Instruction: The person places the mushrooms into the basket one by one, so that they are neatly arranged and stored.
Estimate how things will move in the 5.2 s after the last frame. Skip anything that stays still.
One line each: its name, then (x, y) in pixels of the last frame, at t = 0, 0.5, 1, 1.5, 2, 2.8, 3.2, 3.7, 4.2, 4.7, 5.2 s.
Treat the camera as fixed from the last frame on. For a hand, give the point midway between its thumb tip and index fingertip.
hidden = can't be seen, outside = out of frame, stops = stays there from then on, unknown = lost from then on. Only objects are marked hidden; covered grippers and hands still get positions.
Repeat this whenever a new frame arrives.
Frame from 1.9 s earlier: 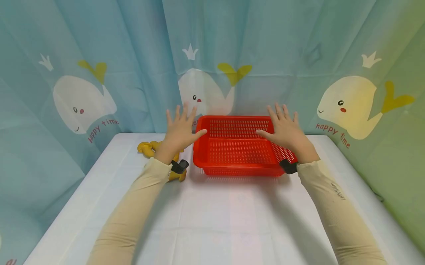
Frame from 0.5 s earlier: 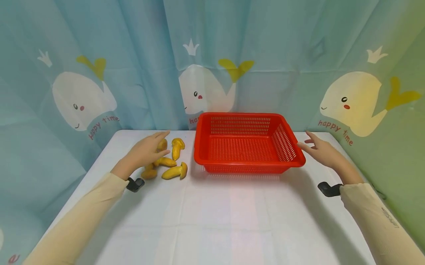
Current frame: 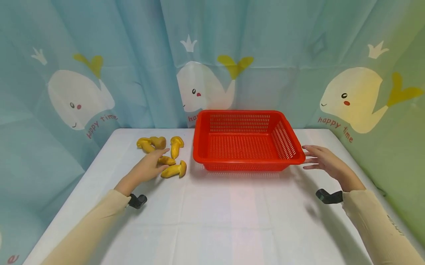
yellow mushroom: (175, 170) (175, 170) (175, 170) (175, 170) (175, 170) (178, 171) (179, 172) (178, 173) (177, 169) (176, 166) (176, 149)
left hand: (168, 158) (171, 163) (171, 168) (171, 171) (171, 171) (174, 173) (173, 174) (172, 175) (171, 173) (170, 170) (168, 153)
right hand: (302, 148) (298, 143) (290, 139) stops

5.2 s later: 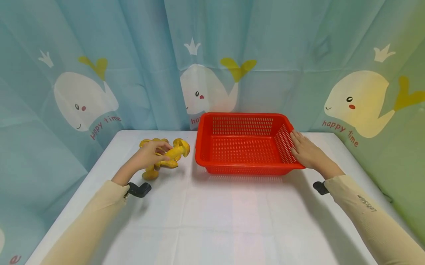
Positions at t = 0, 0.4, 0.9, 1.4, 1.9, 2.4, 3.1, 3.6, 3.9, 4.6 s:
yellow mushroom: (178, 151) (179, 137) (183, 123) (190, 113) (201, 108) (214, 106) (228, 110) (234, 114) (237, 119) (249, 128)
left hand: (170, 155) (171, 140) (175, 126) (182, 117) (193, 111) (204, 108) (219, 111) (225, 115) (229, 118) (243, 126)

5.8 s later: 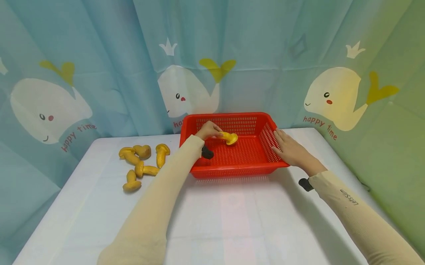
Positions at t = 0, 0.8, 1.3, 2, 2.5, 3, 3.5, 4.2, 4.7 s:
left hand: (223, 134) (222, 140) (222, 138) (221, 130) (218, 131) (211, 135) (196, 137) (163, 145) (144, 153)

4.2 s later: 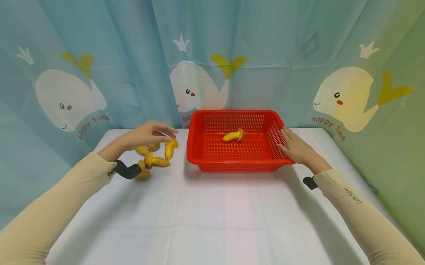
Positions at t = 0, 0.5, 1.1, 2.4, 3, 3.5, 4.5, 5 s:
left hand: (173, 138) (155, 145) (143, 154) (143, 163) (142, 165) (137, 166) (135, 171) (134, 172)

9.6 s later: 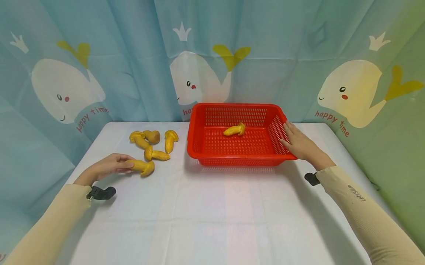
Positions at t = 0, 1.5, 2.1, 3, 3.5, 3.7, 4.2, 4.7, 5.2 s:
yellow mushroom: (141, 166) (135, 140) (143, 132) (163, 117) (177, 109) (185, 106) (204, 104) (217, 106) (226, 110)
left hand: (134, 164) (128, 140) (134, 131) (156, 115) (172, 107) (179, 104) (197, 102) (211, 104) (221, 107)

